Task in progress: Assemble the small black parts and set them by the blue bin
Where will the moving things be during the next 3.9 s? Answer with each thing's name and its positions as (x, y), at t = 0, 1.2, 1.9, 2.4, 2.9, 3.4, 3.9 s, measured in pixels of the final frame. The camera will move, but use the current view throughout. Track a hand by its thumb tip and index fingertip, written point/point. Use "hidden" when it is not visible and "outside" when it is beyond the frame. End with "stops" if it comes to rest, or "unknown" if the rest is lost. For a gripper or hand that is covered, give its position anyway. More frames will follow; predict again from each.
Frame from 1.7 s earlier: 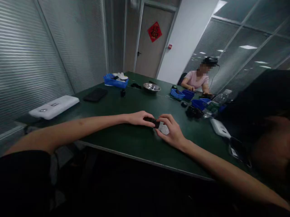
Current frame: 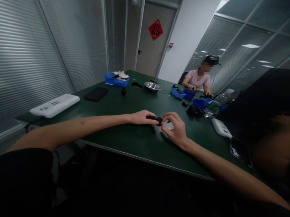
right hand: (162, 123)/(163, 122) (157, 127)/(158, 117) (158, 128)/(158, 120) (158, 127)/(158, 120) (158, 127)/(158, 118) stops

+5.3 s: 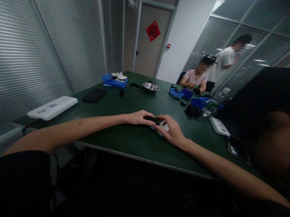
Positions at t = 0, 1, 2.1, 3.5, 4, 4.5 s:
left hand: (155, 125)/(156, 124) (155, 126)/(157, 123) (155, 125)/(157, 122) (155, 119)/(156, 115) (152, 119)/(153, 115) (152, 123)/(150, 112)

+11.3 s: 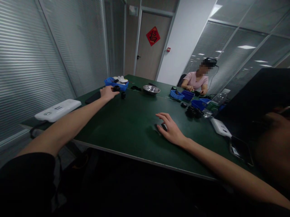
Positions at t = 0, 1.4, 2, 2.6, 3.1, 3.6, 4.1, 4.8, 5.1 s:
black plastic part set: (191, 112) (192, 111) (192, 112) (167, 115) (153, 120) stops
right hand: (159, 126)/(155, 115) (190, 113)/(196, 110) (189, 115)/(197, 113) (163, 118)/(167, 115) (158, 123)/(158, 122) (157, 125)/(157, 124) stops

